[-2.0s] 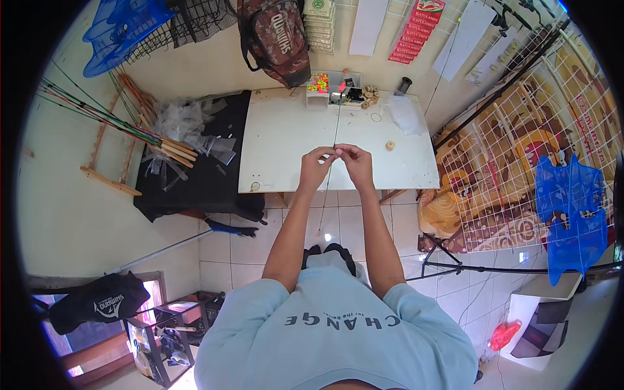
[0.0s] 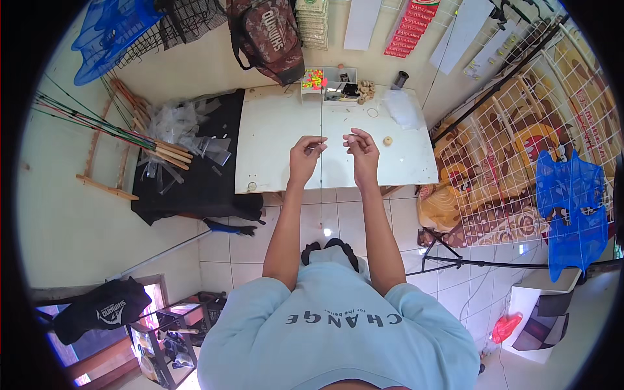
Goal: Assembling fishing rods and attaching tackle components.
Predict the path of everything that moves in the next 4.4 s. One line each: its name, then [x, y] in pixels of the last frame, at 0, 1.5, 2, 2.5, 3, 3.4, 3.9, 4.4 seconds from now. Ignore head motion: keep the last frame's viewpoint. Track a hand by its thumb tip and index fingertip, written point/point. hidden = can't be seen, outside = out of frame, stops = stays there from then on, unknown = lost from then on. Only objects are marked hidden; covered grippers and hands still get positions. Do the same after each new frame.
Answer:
left hand: [325, 146]/[324, 139] [315, 145]/[310, 138] [311, 144]/[308, 139] [311, 141]/[311, 136] [312, 140]/[313, 136] [314, 142]/[315, 137] stops
right hand: [351, 138]/[352, 131] [333, 142]/[332, 136] [330, 140]/[328, 139] [324, 143]/[322, 141] [326, 142]/[325, 138] [328, 138]/[329, 135] [324, 139]/[323, 136] [324, 139]/[321, 137]

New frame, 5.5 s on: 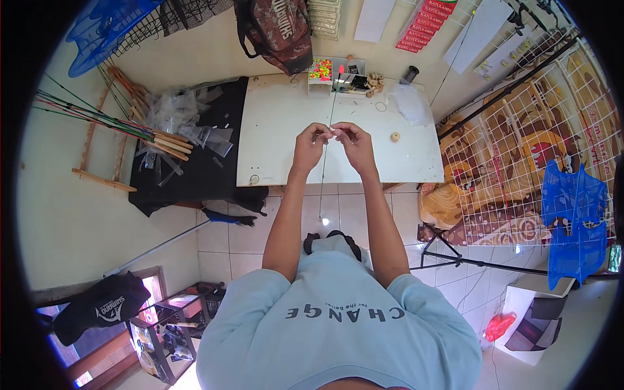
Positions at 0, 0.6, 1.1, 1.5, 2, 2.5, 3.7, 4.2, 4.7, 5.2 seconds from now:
green fishing rod with wooden handle: [325, 162] [324, 162] [325, 164] [325, 164] [324, 163] [322, 162] [323, 160] [325, 156] [332, 147] [335, 138]
left hand: [329, 135]/[328, 133] [325, 134]/[326, 133] [329, 134]/[328, 133] [328, 135]/[328, 134] [326, 131]/[325, 129] [323, 130]/[321, 128] [324, 135]/[318, 128] [326, 135]/[321, 125] [333, 153]/[335, 150] [337, 122]/[333, 109]
right hand: [335, 132]/[332, 128] [333, 139]/[333, 133] [337, 138]/[334, 137] [335, 139]/[334, 135] [338, 141]/[338, 137] [342, 144]/[343, 142] [333, 144]/[333, 135] [327, 149]/[325, 148] [338, 132]/[337, 125] [333, 158]/[329, 152]

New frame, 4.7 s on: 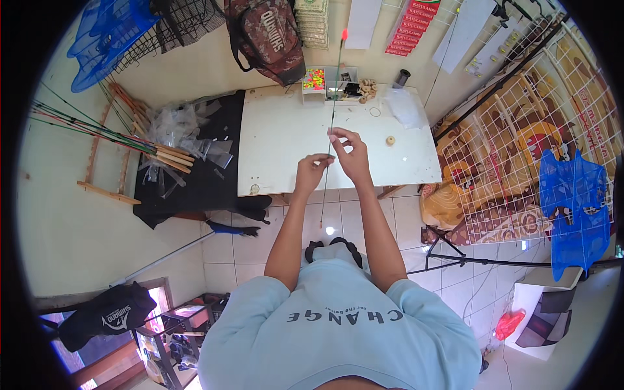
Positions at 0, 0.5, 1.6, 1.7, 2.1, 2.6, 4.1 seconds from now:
green fishing rod with wooden handle: [329, 153] [330, 145] [308, 125] [310, 120] [319, 93] [297, 73] [287, 117]
left hand: [330, 160]/[332, 157] [331, 128]/[327, 116] [307, 111]/[299, 99] [311, 122]/[300, 104] [328, 148]/[326, 144] [326, 115]/[325, 111] [333, 115]/[335, 117]
right hand: [333, 139]/[332, 132] [330, 164]/[326, 159] [313, 169]/[312, 165] [316, 162]/[314, 157] [325, 136]/[324, 125] [335, 148]/[333, 144] [367, 128]/[366, 123]

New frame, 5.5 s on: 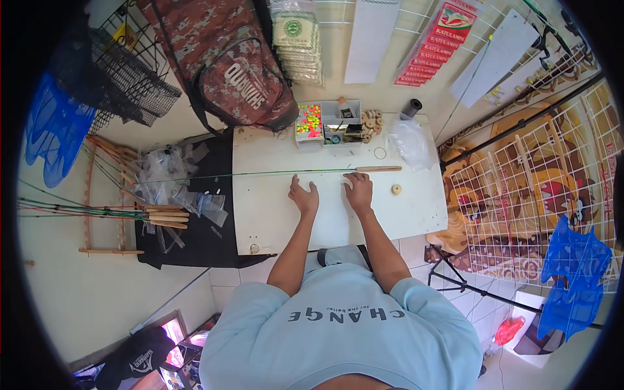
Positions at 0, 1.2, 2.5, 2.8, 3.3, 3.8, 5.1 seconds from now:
small wooden line spool: [397, 189] [404, 175] [397, 152] [391, 147] [380, 139] [380, 139] [373, 131]
left hand: [312, 185]/[294, 176] [394, 176]/[393, 161] [389, 159]/[385, 146] [385, 154]/[377, 141] [376, 146]/[368, 136] [373, 144]/[368, 134] [367, 135]/[360, 126]
right hand: [346, 186]/[345, 176] [400, 183]/[401, 171] [398, 155]/[396, 148] [396, 154]/[395, 148] [390, 156]/[389, 156] [395, 150]/[395, 141] [395, 158]/[392, 150]

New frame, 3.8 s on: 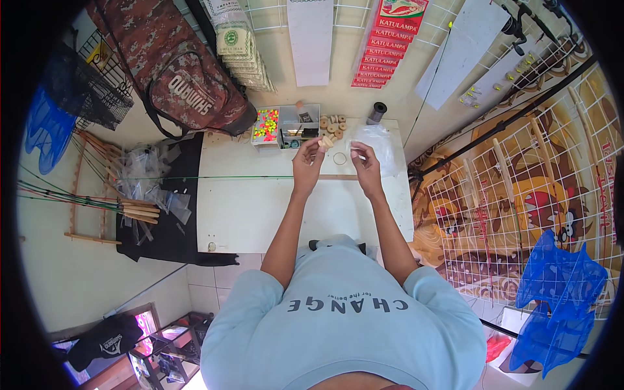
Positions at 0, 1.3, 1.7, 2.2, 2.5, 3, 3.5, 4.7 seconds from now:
small wooden line spool: [326, 142] [316, 134] [325, 136] [331, 139] [337, 154] [334, 141] [336, 149] [343, 151]
left hand: [324, 148]/[321, 138] [315, 139]/[311, 130] [323, 141]/[319, 130] [326, 144]/[323, 133] [335, 160]/[334, 148] [334, 149]/[329, 137] [335, 157]/[331, 145] [340, 156]/[337, 144]
right hand: [351, 155]/[352, 146] [358, 164]/[356, 157] [332, 146]/[336, 132] [339, 143]/[336, 144] [342, 146]/[342, 143] [339, 157]/[338, 152] [341, 153]/[341, 149] [345, 160]/[344, 158]

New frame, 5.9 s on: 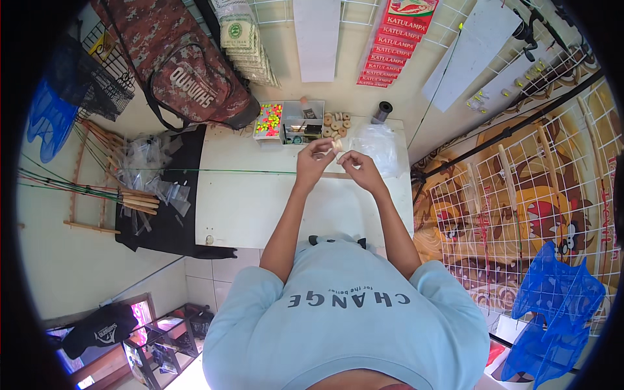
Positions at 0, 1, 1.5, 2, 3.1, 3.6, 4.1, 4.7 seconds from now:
small wooden line spool: [337, 146] [338, 157] [338, 154] [330, 147] [330, 157] [330, 151] [335, 157] [339, 159]
left hand: [335, 152]/[331, 141] [334, 163]/[334, 150] [334, 160]/[333, 149] [328, 151]/[325, 142] [326, 166]/[330, 154] [328, 157]/[326, 145] [332, 156]/[327, 149] [333, 168]/[332, 154]
right hand: [343, 162]/[342, 162] [344, 163]/[344, 162] [339, 167]/[341, 165] [336, 168]/[336, 167] [337, 160]/[335, 161] [336, 163]/[337, 160] [334, 168]/[336, 150] [337, 163]/[340, 152]

